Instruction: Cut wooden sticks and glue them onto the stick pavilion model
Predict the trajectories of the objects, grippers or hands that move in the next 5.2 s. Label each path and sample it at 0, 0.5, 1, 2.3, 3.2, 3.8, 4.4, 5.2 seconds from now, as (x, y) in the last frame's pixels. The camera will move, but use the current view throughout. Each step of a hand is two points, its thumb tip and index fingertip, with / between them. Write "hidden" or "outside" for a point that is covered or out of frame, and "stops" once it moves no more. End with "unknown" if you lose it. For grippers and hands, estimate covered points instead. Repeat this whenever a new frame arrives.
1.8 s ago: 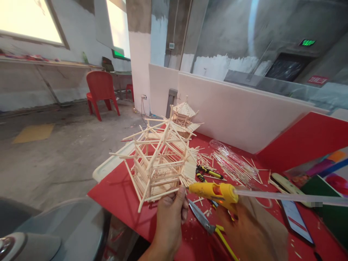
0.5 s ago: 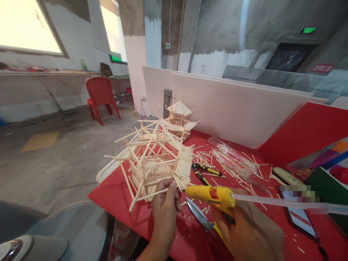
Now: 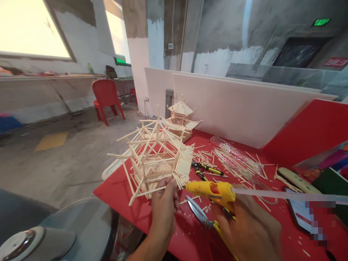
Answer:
left hand: (176, 178)/(175, 187) (177, 178)/(173, 187) (177, 178)/(174, 187) (175, 180)/(174, 192) (181, 190)/(179, 199) (177, 187)/(177, 198) (179, 188)/(178, 199) (188, 196)/(185, 205)
right hand: (220, 200)/(225, 198) (220, 199)/(223, 194) (219, 197)/(222, 193) (217, 197)/(224, 196) (215, 198)/(222, 200) (213, 196)/(222, 198) (217, 202)/(228, 204) (219, 202)/(226, 204)

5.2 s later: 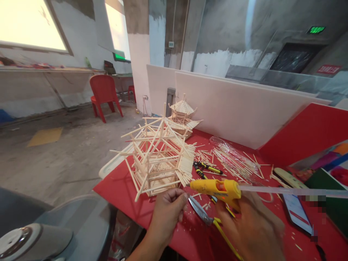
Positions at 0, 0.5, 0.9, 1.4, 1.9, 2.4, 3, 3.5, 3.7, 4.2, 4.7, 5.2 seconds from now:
yellow hot glue gun: (221, 189) (224, 191) (221, 190) (219, 185) (223, 181) (242, 182) (249, 198) (250, 198) (252, 203) stops
left hand: (192, 193)/(188, 202) (185, 185)/(185, 194) (181, 186)/(179, 204) (178, 197)/(175, 217) (182, 205)/(176, 220) (179, 202)/(170, 223) (200, 206)/(195, 221) (214, 210)/(206, 218) (214, 204)/(213, 224) (229, 214)/(220, 228) (222, 201)/(218, 211) (224, 200)/(216, 201)
right hand: (223, 198)/(229, 200) (232, 200)/(237, 204) (231, 200)/(236, 201) (225, 196)/(231, 195) (209, 186)/(228, 185) (218, 191)/(238, 189) (249, 199)/(248, 207) (260, 209)/(256, 203) (219, 214)/(215, 206) (231, 199)/(228, 212) (247, 180)/(249, 175) (246, 176)/(246, 171)

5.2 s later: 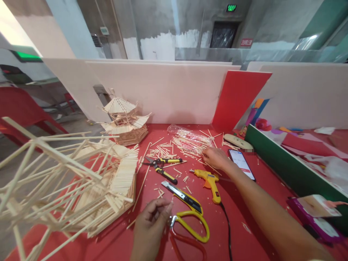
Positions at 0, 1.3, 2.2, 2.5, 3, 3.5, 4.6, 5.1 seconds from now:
short wooden stick: hidden (115, 255) (111, 242) (110, 229) (108, 224) (107, 224) (111, 226) (108, 224)
left hand: (172, 206)/(169, 207) (107, 259)/outside (106, 239)/(112, 246) (102, 228)/(109, 228) (100, 221)/(106, 218) (102, 216)/(103, 220) stops
right hand: (202, 158)/(202, 153) (124, 253)/(123, 251) (111, 255)/outside (112, 244)/(114, 260) (110, 241)/(109, 251) (106, 242)/(106, 251) (114, 226)/(109, 242) (111, 226)/(106, 242)

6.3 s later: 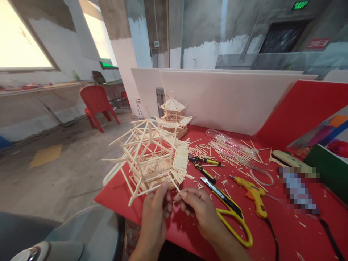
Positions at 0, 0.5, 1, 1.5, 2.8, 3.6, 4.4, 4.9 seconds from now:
yellow and black cutting pliers: (199, 162) (199, 162) (199, 162) hidden (232, 207) (238, 212) (225, 175) (207, 159)
short wooden stick: (176, 186) (206, 221) (203, 199) (199, 188) (211, 192) (220, 197) (216, 192) (199, 196)
left hand: (169, 183)/(169, 199) (204, 224)/(216, 229) (208, 200)/(207, 206) (203, 189)/(200, 195) (216, 194)/(212, 200) (227, 198)/(230, 210) (222, 193)/(217, 192) (204, 195)/(199, 198)
right hand: (181, 192)/(177, 203) (215, 229)/(217, 239) (221, 181)/(218, 180) unknown

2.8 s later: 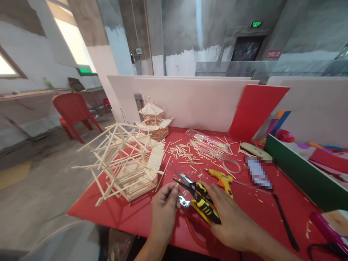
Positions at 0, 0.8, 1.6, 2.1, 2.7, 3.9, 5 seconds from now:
yellow and black cutting pliers: (200, 197) (202, 200) (193, 171) (178, 158) (175, 157) stops
short wooden stick: (178, 186) (185, 188) (184, 185) (170, 192) (167, 207) (152, 195) (145, 181)
left hand: (181, 186)/(180, 193) (190, 188)/(193, 198) (188, 185)/(186, 186) (173, 189)/(171, 194) (168, 200)/(166, 200) (157, 198)/(156, 200) (146, 176)/(148, 187)
right hand: (214, 222)/(204, 186) (217, 222)/(206, 191) (196, 184)/(198, 167) (183, 170)/(183, 162) (202, 224)/(192, 206) (228, 190)/(231, 193) (217, 191)/(219, 184)

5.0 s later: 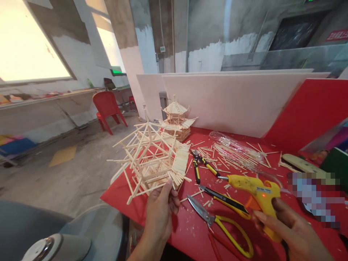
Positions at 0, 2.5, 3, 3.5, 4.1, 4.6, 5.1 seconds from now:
yellow hot glue gun: (258, 193) (238, 196) (255, 190) (263, 194) (266, 199) stops
short wooden stick: (172, 183) (170, 180) (171, 182) (170, 183) (169, 186) (184, 209) (191, 204)
left hand: (174, 179)/(174, 190) (171, 176)/(170, 183) (173, 179)/(168, 180) (170, 181)/(165, 179) (170, 187)/(166, 182) (185, 214)/(184, 211) (195, 206)/(192, 206)
right hand: (257, 212)/(256, 202) (242, 210)/(237, 200) (256, 202)/(256, 198) (262, 198)/(267, 195) (207, 187)/(208, 188) (219, 193)/(216, 191) (201, 171)/(206, 163)

